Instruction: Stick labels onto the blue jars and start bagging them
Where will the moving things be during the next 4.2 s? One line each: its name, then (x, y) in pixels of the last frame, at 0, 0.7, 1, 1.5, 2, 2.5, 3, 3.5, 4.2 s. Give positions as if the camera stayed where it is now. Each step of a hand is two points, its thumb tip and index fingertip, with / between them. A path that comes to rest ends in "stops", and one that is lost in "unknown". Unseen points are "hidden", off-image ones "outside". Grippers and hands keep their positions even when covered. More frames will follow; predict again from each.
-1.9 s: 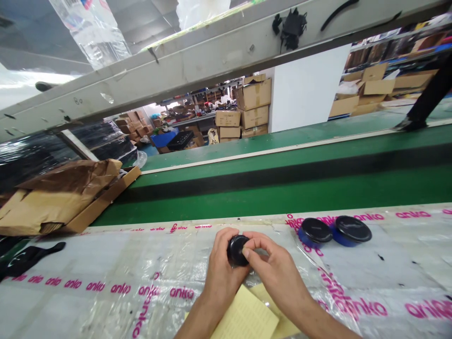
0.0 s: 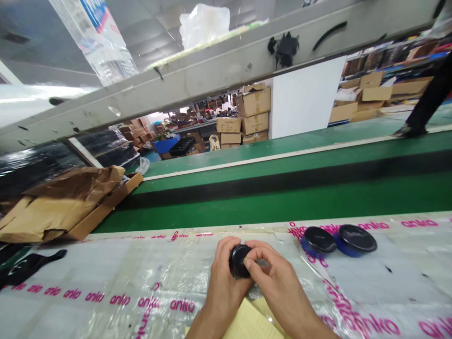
left hand: (251, 269)/(242, 245) (253, 274)/(244, 247) (252, 273)/(246, 248) (253, 272)/(246, 248) (254, 272)/(246, 247) (254, 274)/(248, 248) (252, 274)/(247, 248) (253, 274)/(243, 244) (252, 273)/(237, 236)

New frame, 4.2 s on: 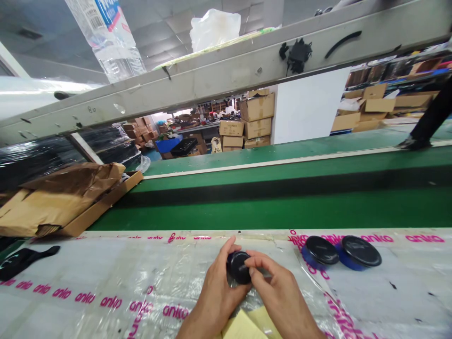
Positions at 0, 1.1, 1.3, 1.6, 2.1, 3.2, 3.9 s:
small blue jar with black lid: (239, 267) (239, 268) (239, 268) (239, 268) (239, 267) (230, 262) (232, 261)
tiny label sticker: (242, 267) (241, 267) (241, 268) (240, 267) (239, 267) (231, 261) (233, 258)
left hand: (248, 280)/(234, 240) (251, 280)/(237, 244) (248, 281)/(237, 244) (245, 281)/(237, 244) (242, 281)/(238, 246) (237, 276)/(231, 251) (238, 283)/(227, 244)
right hand: (251, 268)/(242, 270) (246, 264)/(245, 259) (250, 257)/(247, 260) (243, 269)/(245, 254) (253, 250)/(245, 257) (244, 275)/(234, 249) (257, 267)/(245, 242)

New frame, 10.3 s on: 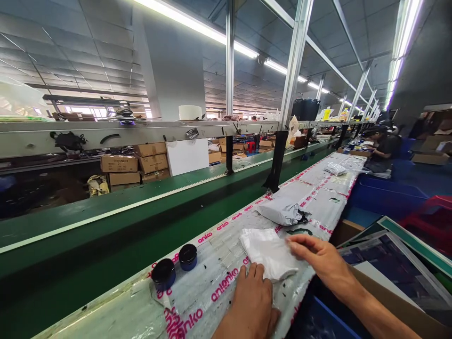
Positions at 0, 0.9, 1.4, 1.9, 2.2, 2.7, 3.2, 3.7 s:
small clear plastic bag: (272, 252) (215, 256) (190, 243) (189, 239) (185, 227) (187, 237) (191, 242) (193, 249)
left hand: (283, 315)/(272, 287) (200, 264)/(203, 263) (172, 255)/(179, 248) (173, 250)/(180, 245) (169, 246)/(177, 243) (169, 253)/(176, 248) (169, 258)/(178, 256) (172, 263)/(180, 264)
right hand: (287, 245)/(284, 244) (226, 254)/(224, 251) (206, 232)/(199, 230) (198, 233)/(193, 229) (190, 232)/(187, 234) (197, 239)/(194, 241) (202, 246)/(198, 250) (204, 258)/(198, 260)

